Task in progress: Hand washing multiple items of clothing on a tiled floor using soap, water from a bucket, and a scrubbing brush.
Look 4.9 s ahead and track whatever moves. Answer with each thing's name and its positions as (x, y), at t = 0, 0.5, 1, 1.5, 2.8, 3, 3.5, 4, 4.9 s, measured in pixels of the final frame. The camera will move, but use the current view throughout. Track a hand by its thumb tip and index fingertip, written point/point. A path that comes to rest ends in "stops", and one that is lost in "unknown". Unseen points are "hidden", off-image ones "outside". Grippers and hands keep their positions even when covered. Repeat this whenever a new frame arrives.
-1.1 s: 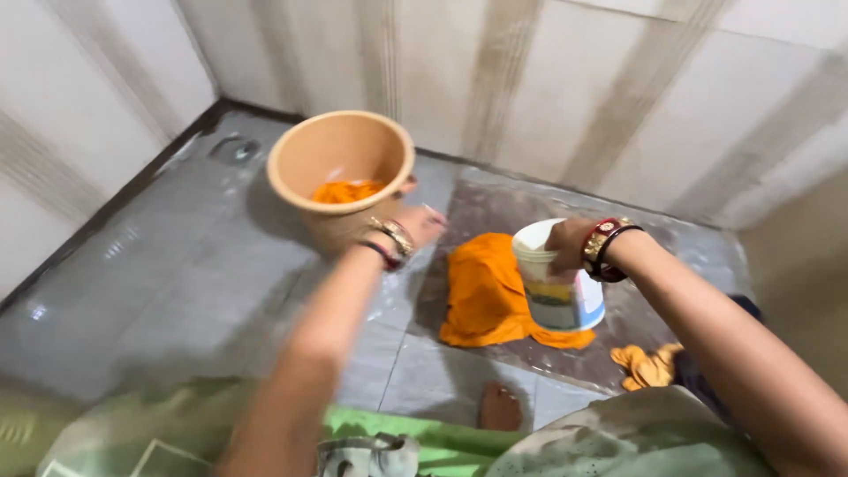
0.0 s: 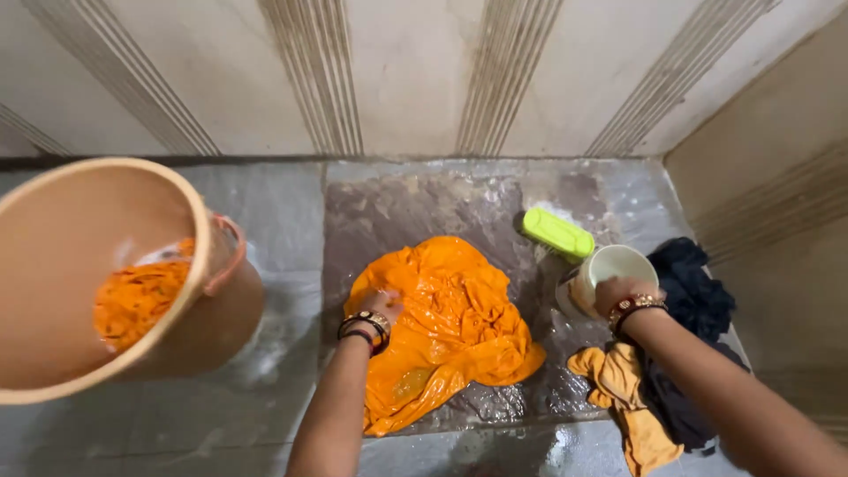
wet bright orange garment: (440, 325) (447, 318) (444, 307) (448, 302) (447, 274) (449, 276) (452, 295) (438, 328) (439, 291)
left hand: (402, 306)/(396, 302) (435, 271)/(419, 268) (444, 249)/(434, 220) (455, 278)/(430, 254) (457, 253)/(447, 241) (455, 247)/(438, 233) (456, 249)/(445, 241) (448, 314)/(442, 311) (435, 266)/(417, 219)
right hand: (589, 293)/(600, 293) (445, 259)/(457, 260) (448, 249)/(457, 230) (450, 275)/(454, 268) (465, 240)/(468, 245) (458, 246)/(469, 228) (455, 263)/(458, 254) (454, 323)/(455, 317) (439, 266)/(446, 235)

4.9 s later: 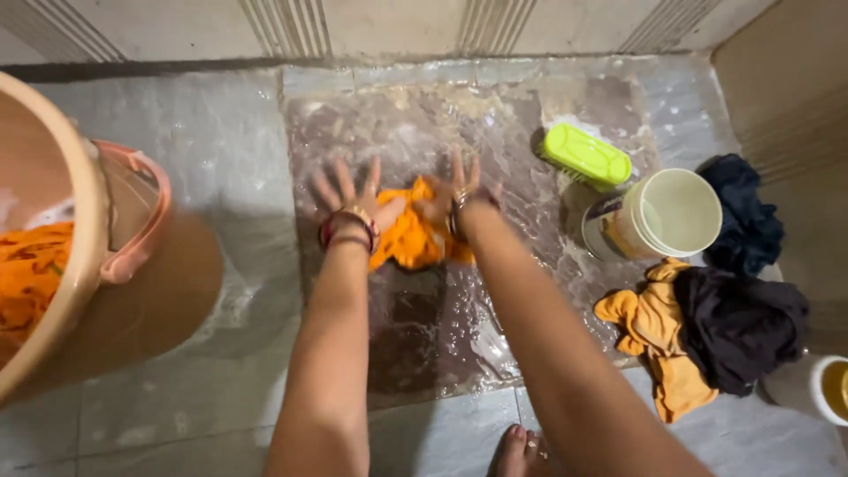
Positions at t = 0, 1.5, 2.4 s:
wet bright orange garment: (413, 228) (430, 308) (420, 328)
left hand: (408, 197)/(379, 130) (441, 335)/(426, 312) (435, 290)/(429, 287)
right hand: (412, 195)/(420, 151) (446, 316)/(447, 293) (446, 301)/(445, 283)

